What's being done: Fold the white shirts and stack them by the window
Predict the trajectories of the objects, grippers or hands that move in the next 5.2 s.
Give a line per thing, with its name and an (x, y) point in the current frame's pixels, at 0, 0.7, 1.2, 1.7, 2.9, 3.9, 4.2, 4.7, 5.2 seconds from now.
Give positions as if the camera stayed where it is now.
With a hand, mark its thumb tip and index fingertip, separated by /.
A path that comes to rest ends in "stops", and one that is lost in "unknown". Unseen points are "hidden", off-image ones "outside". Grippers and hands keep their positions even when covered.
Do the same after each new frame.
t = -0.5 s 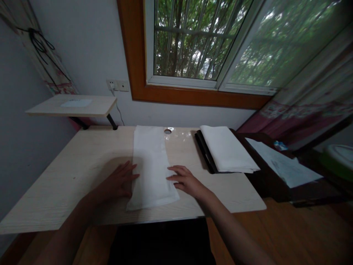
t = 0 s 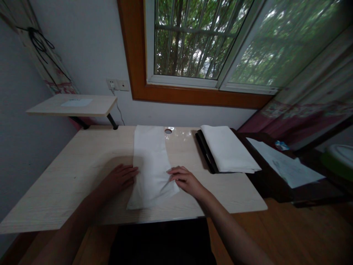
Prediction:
left hand: (132, 181)/(139, 173) (138, 182)/(148, 179) (132, 185)/(140, 182) (132, 171)/(136, 172) (127, 176)/(140, 168) (137, 159)/(136, 152) (131, 151)/(130, 154) (133, 156)/(130, 150) (133, 157)/(130, 152)
right hand: (173, 182)/(170, 182) (176, 175)/(173, 176) (181, 183)/(177, 183) (176, 161)/(176, 162) (167, 164)/(162, 158) (164, 156)/(165, 146) (166, 154)/(167, 146) (164, 163)/(166, 151) (170, 175)/(168, 162)

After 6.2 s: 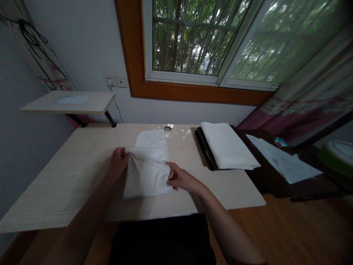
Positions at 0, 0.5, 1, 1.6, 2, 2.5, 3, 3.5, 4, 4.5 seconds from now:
white shirt: (148, 166) (150, 165) (150, 163) (151, 164) (150, 164) (151, 164) (151, 165) (150, 165) (154, 180) (155, 180)
left hand: (129, 153)/(126, 150) (130, 160)/(127, 150) (143, 197)/(149, 183) (138, 198)/(149, 188) (141, 172)/(145, 161) (138, 164)/(137, 154) (129, 159)/(127, 150) (139, 156)/(141, 147) (135, 167)/(134, 157) (133, 165)/(129, 163)
right hand: (168, 184)/(165, 165) (175, 185)/(171, 168) (171, 197)/(165, 171) (181, 196)/(170, 182) (159, 168)/(155, 158) (161, 167)/(162, 156) (164, 162)/(164, 151) (160, 156)/(158, 147) (168, 166)/(165, 155) (169, 163)/(169, 160)

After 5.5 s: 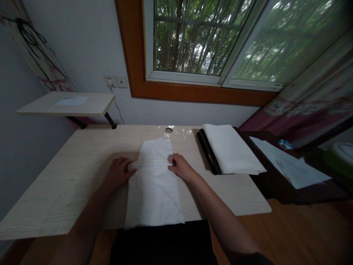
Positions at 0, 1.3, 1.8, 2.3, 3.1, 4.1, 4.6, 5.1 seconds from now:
white shirt: (154, 183) (154, 169) (154, 170) (155, 169) (155, 167) (154, 168) (154, 168) (154, 176)
left hand: (134, 169)/(132, 162) (134, 137)/(133, 136) (139, 146)/(133, 137) (142, 149)/(141, 142) (142, 156)/(142, 147) (132, 198)/(137, 188) (128, 195)/(135, 192) (124, 183)/(127, 183)
right hand: (171, 167)/(171, 164) (173, 148)/(169, 140) (169, 147)/(167, 142) (166, 149)/(166, 142) (171, 153)/(171, 142) (170, 195)/(167, 184) (179, 194)/(174, 193) (184, 176)/(184, 178)

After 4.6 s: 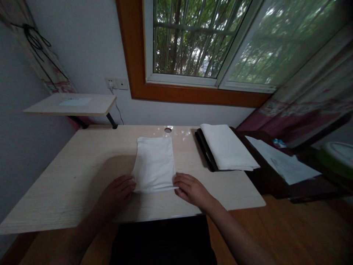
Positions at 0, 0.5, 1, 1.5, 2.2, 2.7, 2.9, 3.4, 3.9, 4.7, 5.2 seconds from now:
left hand: (129, 191)/(136, 188) (126, 178)/(128, 179) (143, 160)/(134, 149) (133, 160)/(136, 153) (142, 171)/(145, 161) (137, 177)/(136, 175) (143, 180)/(144, 166) (149, 166)/(153, 159) (150, 161)/(151, 153) (148, 181)/(154, 170) (140, 176)/(147, 169)
right hand: (178, 189)/(173, 188) (183, 171)/(182, 174) (169, 160)/(171, 149) (177, 160)/(175, 150) (171, 162)/(172, 152) (165, 180)/(161, 167) (163, 185)/(160, 167) (167, 163)/(165, 154) (166, 160)/(167, 150) (169, 182)/(166, 172) (178, 174)/(174, 172)

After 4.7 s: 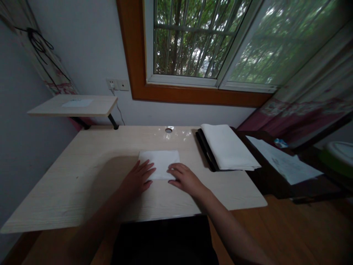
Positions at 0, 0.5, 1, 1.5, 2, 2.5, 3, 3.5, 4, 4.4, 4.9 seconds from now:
white shirt: (159, 164) (159, 163) (161, 174) (157, 172) (157, 172) (157, 172) (159, 172) (160, 170) (158, 177) (158, 176) (156, 173)
left hand: (149, 181)/(155, 170) (141, 176)/(148, 169) (142, 160)/(141, 151) (147, 164)/(152, 157) (141, 172)/(144, 161) (131, 170)/(137, 160) (140, 184)/(153, 177) (142, 187)/(159, 174) (142, 164)/(142, 150) (143, 157)/(144, 154) (140, 157)/(140, 152)
right hand: (170, 182)/(167, 172) (179, 174)/(175, 172) (179, 153)/(177, 156) (166, 157)/(162, 150) (173, 167)/(171, 157) (171, 188)/(166, 175) (173, 182)/(167, 178) (172, 176)/(169, 173) (172, 167)/(173, 172) (170, 161)/(169, 162) (175, 164)/(172, 160)

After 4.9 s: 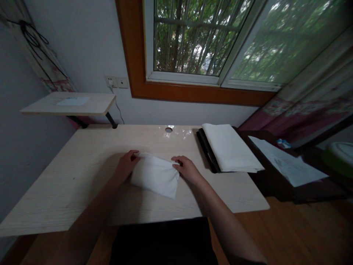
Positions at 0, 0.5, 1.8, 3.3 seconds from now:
white shirt: (156, 174) (157, 175) (155, 173) (158, 182)
left hand: (139, 157)/(139, 153) (151, 167)/(157, 161) (128, 174)/(134, 162) (146, 166)/(135, 155)
right hand: (175, 165)/(172, 160) (168, 170)/(162, 161) (173, 168)/(171, 157) (169, 174)/(172, 177)

